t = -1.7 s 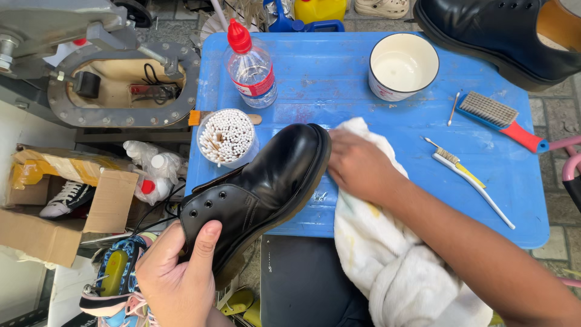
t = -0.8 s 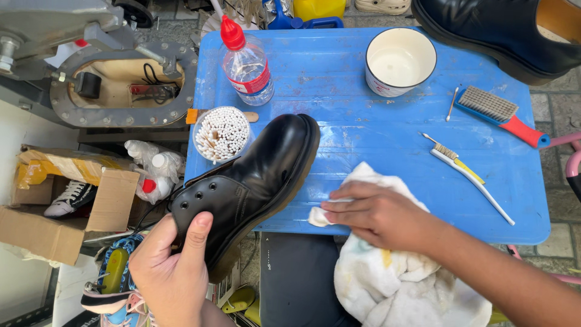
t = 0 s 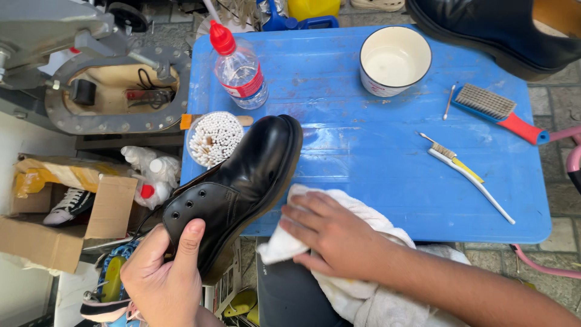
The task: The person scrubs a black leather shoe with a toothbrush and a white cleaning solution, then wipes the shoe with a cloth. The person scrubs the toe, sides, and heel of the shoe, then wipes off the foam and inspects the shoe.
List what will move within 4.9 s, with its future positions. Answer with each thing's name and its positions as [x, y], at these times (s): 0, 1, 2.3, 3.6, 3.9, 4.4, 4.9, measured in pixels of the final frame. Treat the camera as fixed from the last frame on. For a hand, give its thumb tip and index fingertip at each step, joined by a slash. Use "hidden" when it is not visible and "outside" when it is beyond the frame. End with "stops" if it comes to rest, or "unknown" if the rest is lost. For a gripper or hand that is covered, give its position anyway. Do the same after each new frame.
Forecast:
black leather shoe: [236, 189] [328, 174] [340, 175] [346, 176] [344, 177] [354, 170] [349, 172]
stained white cloth: [372, 268] [427, 289] [423, 301] stops
white toothbrush: [473, 182] [473, 182] [448, 85] [425, 152] [425, 170] [406, 185] [425, 145]
left hand: [200, 220]/[187, 213] [345, 197]/[324, 200] [311, 208]/[326, 206] [339, 218]/[313, 204] [346, 211]/[331, 208] [324, 184]/[308, 187] [320, 183]/[308, 187]
right hand: [301, 258]/[285, 222] [353, 302]/[344, 290] [457, 92]/[463, 88] [430, 163]/[429, 144] [427, 184]/[426, 170] [408, 201]/[408, 190] [426, 158]/[426, 146]

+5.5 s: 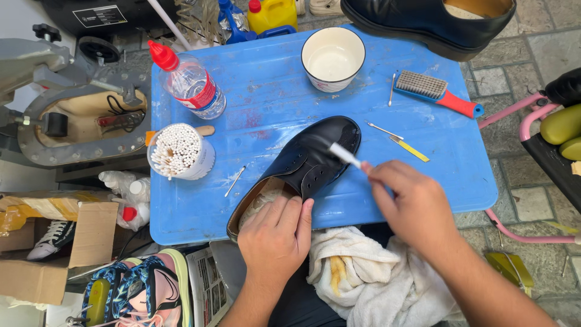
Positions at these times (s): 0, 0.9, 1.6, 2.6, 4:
white toothbrush: [363, 166] [361, 171] [367, 176] [384, 144] [380, 142]
left hand: [310, 201]/[300, 206] [316, 202]/[306, 180] [311, 202]/[303, 179] stops
right hand: [374, 183]/[368, 173] [370, 185]/[362, 172] [373, 190]/[371, 183] [387, 155]/[388, 143] [384, 153]/[382, 151]

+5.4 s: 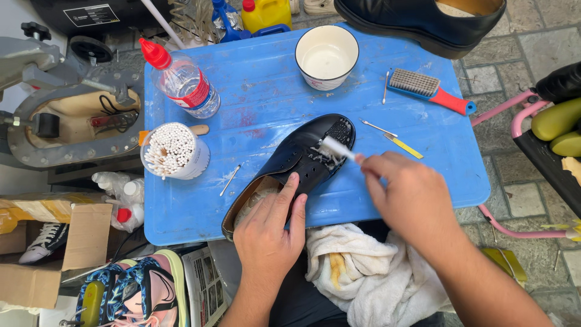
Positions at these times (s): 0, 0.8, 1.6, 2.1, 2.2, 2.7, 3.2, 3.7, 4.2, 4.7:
black leather shoe: [293, 168] [290, 173] [298, 165] [296, 164] [297, 158] [281, 162] [275, 159] [278, 158] stops
white toothbrush: [358, 158] [355, 76] [342, 62] [352, 41] [353, 49] [332, 136] [302, 185] [314, 168] [331, 136] [306, 170]
left hand: [302, 197]/[294, 174] [301, 212]/[284, 182] [277, 198]/[275, 173] [305, 203]/[287, 209] [293, 191]/[282, 195] [255, 164]/[254, 182] [237, 160]/[237, 174] [239, 160]/[239, 179] [242, 160]/[243, 180] [245, 167]/[250, 177]
right hand: [367, 175]/[364, 168] [363, 85]/[357, 75] [358, 72]/[347, 64] [359, 54]/[351, 40] [364, 63]/[355, 47] [338, 147]/[333, 135] [313, 197]/[301, 186] [322, 179]/[315, 173] [349, 143]/[328, 145] [335, 168]/[305, 167]

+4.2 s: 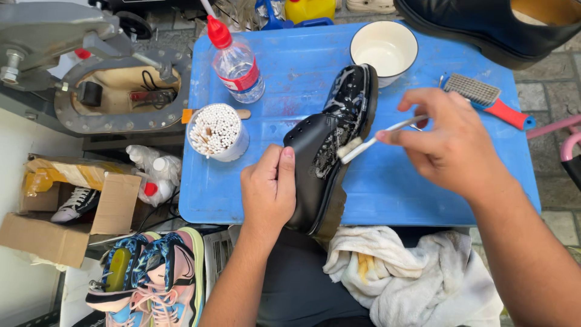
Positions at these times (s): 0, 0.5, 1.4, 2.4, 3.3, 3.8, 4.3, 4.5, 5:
black leather shoe: [329, 150] [331, 152] [335, 155] [338, 159] [333, 157] [333, 154] [329, 153] stops
white toothbrush: [383, 136] [352, 168] [350, 158] [355, 128] [368, 165] [361, 149] [343, 203] [363, 175] [376, 161]
left hand: [289, 149]/[285, 169] [292, 157]/[294, 167] [300, 168]/[305, 171] [311, 172]/[314, 173] [292, 173]/[306, 174] [288, 181]/[304, 174] [282, 180]/[298, 171] [286, 179]/[301, 173] [291, 167]/[298, 178]
right hand: [400, 146]/[380, 145] [381, 170]/[353, 164] [374, 172]/[360, 150] [363, 142]/[359, 135] [372, 180]/[368, 168] [368, 165]/[362, 159] [359, 204]/[348, 197] [374, 185]/[360, 174] [387, 170]/[374, 159]

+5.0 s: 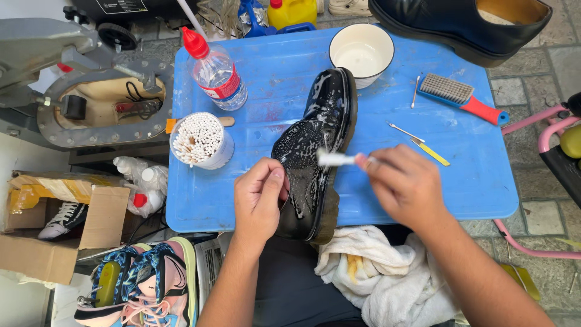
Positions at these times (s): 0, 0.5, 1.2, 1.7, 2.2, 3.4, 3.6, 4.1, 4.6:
black leather shoe: [313, 154] [308, 154] [306, 146] [324, 147] [319, 145] stops
white toothbrush: [360, 161] [360, 136] [353, 186] [394, 64] [378, 55] [387, 130] [362, 191] [365, 190] [348, 222]
left hand: [278, 171]/[285, 181] [280, 182]/[279, 180] [273, 177]/[284, 175] [305, 201]/[310, 177] [295, 222]/[311, 197] [293, 243]/[308, 199] [294, 239]/[313, 199] [295, 243]/[317, 199] [296, 234]/[317, 202]
right hand: [371, 169]/[357, 159] [371, 148]/[360, 138] [366, 197]/[360, 194] [407, 72]/[398, 67] [390, 62]/[383, 56] [399, 139]/[389, 125] [373, 201]/[365, 186] [377, 194]/[371, 189] [358, 227]/[358, 222]

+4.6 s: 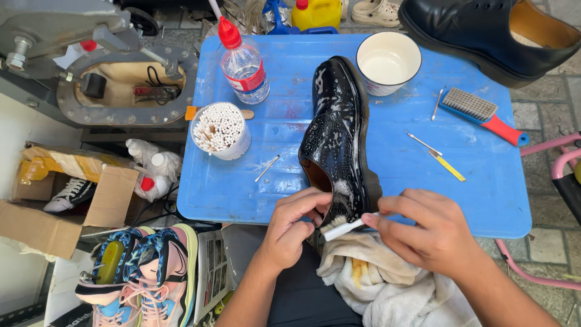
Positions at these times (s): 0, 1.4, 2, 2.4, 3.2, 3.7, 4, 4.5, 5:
black leather shoe: [337, 145] [339, 147] [337, 145] [333, 146] [336, 148] [336, 147] [330, 146] [341, 162] [335, 165]
white toothbrush: [363, 222] [380, 225] [396, 196] [385, 189] [376, 215] [380, 192] [384, 212] [393, 151] [376, 144]
left hand: [307, 229]/[331, 200] [314, 230]/[332, 194] [313, 232]/[331, 194] [311, 227]/[322, 195] [307, 224]/[332, 174] [286, 223]/[325, 178] [283, 223]/[325, 176] [291, 234]/[337, 178] [293, 235]/[326, 176]
right hand: [373, 228]/[373, 223] [402, 234]/[386, 220] [422, 200]/[401, 194] [411, 189]/[390, 185] [383, 221]/[401, 218] [391, 202]/[393, 195] [392, 213]/[407, 213] [394, 161]/[397, 154] [381, 151]/[386, 149]

